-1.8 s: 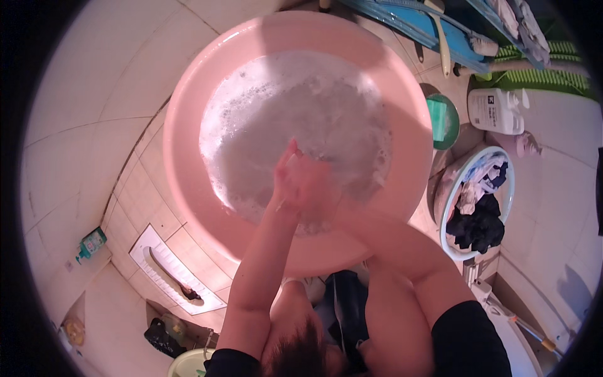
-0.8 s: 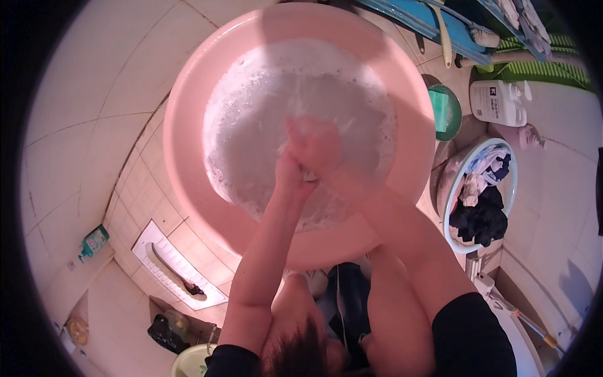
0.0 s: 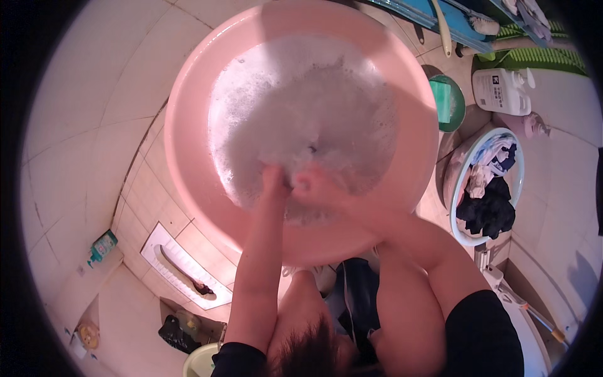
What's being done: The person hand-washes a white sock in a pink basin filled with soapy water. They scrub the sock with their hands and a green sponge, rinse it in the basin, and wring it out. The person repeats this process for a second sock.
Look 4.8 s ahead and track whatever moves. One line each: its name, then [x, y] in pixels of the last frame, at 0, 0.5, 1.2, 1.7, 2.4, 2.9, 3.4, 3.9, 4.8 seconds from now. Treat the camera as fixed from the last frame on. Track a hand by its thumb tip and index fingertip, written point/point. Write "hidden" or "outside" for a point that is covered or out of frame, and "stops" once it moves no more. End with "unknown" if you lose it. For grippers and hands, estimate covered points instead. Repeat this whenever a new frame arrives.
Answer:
white sock with black cuff: [300, 183] [308, 141] [307, 151] [298, 160] [285, 166] [298, 168] [301, 151] [305, 134] [320, 158]
left hand: [271, 153]/[285, 154] [288, 136]/[307, 136] [288, 157]/[289, 162] [278, 135]/[295, 135] [280, 149]/[290, 145] [282, 148]/[281, 157] [274, 145]/[268, 140] [293, 138]/[268, 125] [309, 157]/[317, 149]
right hand: [296, 193]/[301, 189] [285, 149]/[293, 151] [322, 149]/[326, 150] [294, 134]/[300, 133] [270, 181]/[274, 174] [315, 174]/[318, 160] [289, 128]/[281, 119] [427, 127]/[438, 128] [329, 145]/[328, 142]

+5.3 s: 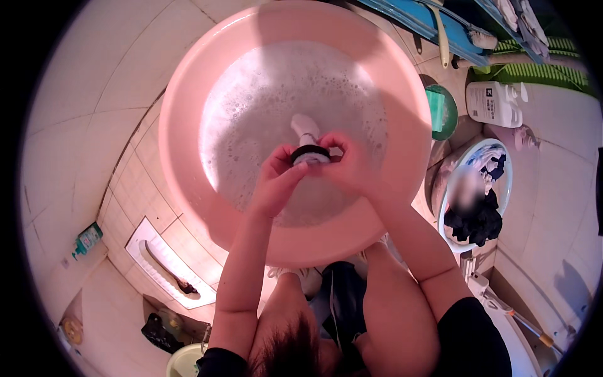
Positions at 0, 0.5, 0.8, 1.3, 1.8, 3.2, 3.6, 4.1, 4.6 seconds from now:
white sock with black cuff: [307, 141] [310, 133] [307, 119] [305, 153] [307, 167] [309, 154] [338, 162] [343, 157] [338, 167]
green soap bar: [435, 110] [435, 110] [435, 110] [435, 110] [435, 110] [435, 110] [427, 103] [451, 105] [323, 144]
left hand: [308, 165]/[302, 154] [281, 141]/[278, 133] [298, 145]/[291, 128] [282, 160]/[282, 143] [308, 179]/[302, 173] [288, 142]/[306, 133] [318, 141]/[343, 143] [308, 135]/[351, 136] [281, 148]/[330, 139]
right hand: [308, 167]/[323, 148] [339, 138]/[347, 131] [331, 133]/[328, 125] [329, 152]/[321, 140] [321, 139]/[321, 144] [333, 136]/[334, 134] [422, 105]/[443, 100] [440, 104]/[451, 92] [317, 154]/[317, 130]

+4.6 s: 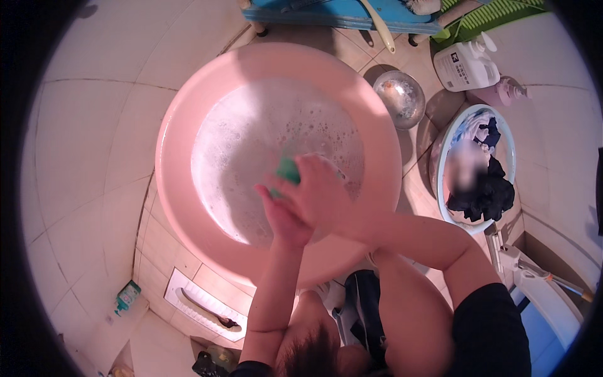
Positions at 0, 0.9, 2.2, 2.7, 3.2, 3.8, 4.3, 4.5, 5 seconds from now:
white sock with black cuff: [316, 188] [286, 197] [279, 217] [278, 216] [282, 202] [283, 217] [277, 208] [287, 213] [271, 215]
green soap bar: [288, 175] [276, 180] [273, 162] [278, 160] [408, 115] [397, 99] stops
left hand: [256, 189]/[299, 165] [254, 179]/[277, 160] [275, 199]/[279, 191] [253, 198]/[272, 182] [259, 182]/[286, 169] [225, 200]/[288, 185] [247, 208]/[267, 199] [258, 201]/[276, 194] [228, 200]/[252, 192]
right hand: [285, 185]/[277, 165] [278, 179]/[272, 164] [268, 178]/[262, 155] [272, 170]/[266, 154] [405, 97]/[400, 88] [317, 181]/[306, 159] [267, 208]/[268, 198] [271, 211]/[273, 204] [286, 214]/[291, 208]

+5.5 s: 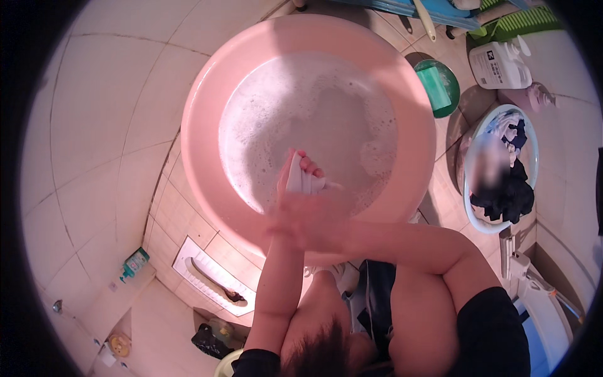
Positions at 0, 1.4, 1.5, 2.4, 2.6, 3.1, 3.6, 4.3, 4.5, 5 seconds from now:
white sock with black cuff: [303, 183] [315, 181] [301, 187] [320, 163] [328, 158] [303, 182] [317, 178] [320, 189] [332, 164] [313, 179]
left hand: [285, 159]/[303, 153] [289, 166]/[306, 151] [297, 169]/[311, 162] [271, 157]/[285, 147] [294, 162]/[304, 157] [297, 155]/[313, 160] [280, 160]/[285, 151] [297, 164]/[316, 160] [290, 158]/[309, 166] [279, 166]/[297, 170]
right hand: [290, 180]/[294, 171] [309, 176]/[302, 171] [292, 211]/[290, 206] [341, 158]/[334, 152] [335, 144]/[330, 132] [294, 167]/[302, 170] [336, 178]/[334, 175] [311, 170]/[317, 167] [306, 163]/[320, 163] [320, 169]/[317, 171]

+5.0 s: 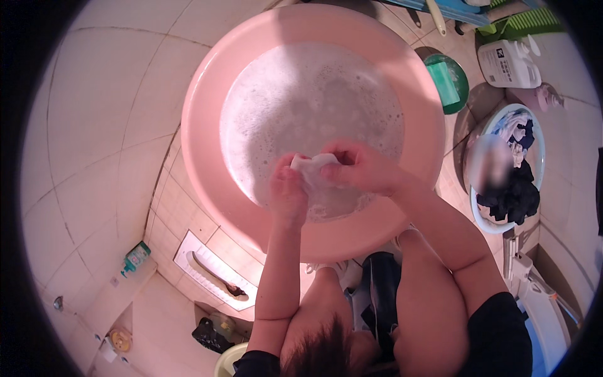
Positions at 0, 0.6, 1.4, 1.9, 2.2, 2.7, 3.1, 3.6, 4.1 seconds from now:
white sock with black cuff: [318, 175] [320, 182] [321, 184] [316, 192] [322, 176] [323, 190] [320, 175] [304, 159] [310, 183]
left hand: [282, 161]/[300, 166] [278, 156]/[298, 157] [294, 157]/[312, 164] [293, 159]/[316, 157] [295, 162]/[319, 153] [293, 159]/[307, 169] [318, 168]/[326, 171] [250, 167]/[272, 155] [298, 147]/[307, 167]
right hand: [324, 165]/[321, 167] [310, 168]/[316, 178] [307, 140]/[318, 159] [296, 165]/[313, 174] [316, 122]/[328, 150] [303, 174]/[314, 179] [307, 141]/[319, 158] [330, 159]/[326, 144] [287, 194]/[300, 182]

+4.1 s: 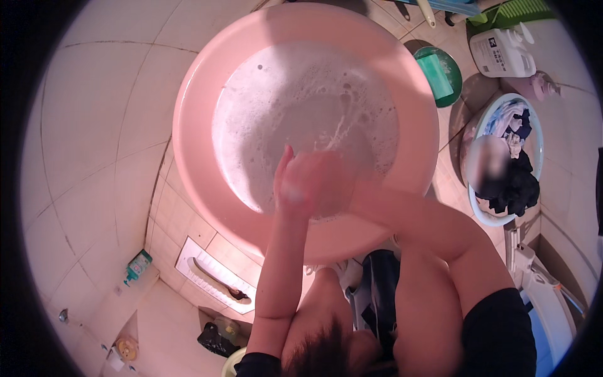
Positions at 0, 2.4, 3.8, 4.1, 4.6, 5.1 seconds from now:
white sock with black cuff: [303, 184] [294, 179] [296, 173] [327, 144] [300, 182] [311, 163]
left hand: [290, 147]/[299, 168] [291, 167]/[304, 158] [282, 147]/[300, 142] [282, 143]/[297, 137] [282, 163]/[296, 157] [291, 148]/[304, 143]
right hand: [280, 196]/[293, 184] [279, 167]/[289, 171] [287, 177]/[298, 178] [358, 101]/[365, 99] [297, 198]/[289, 185] [302, 130]/[306, 125]

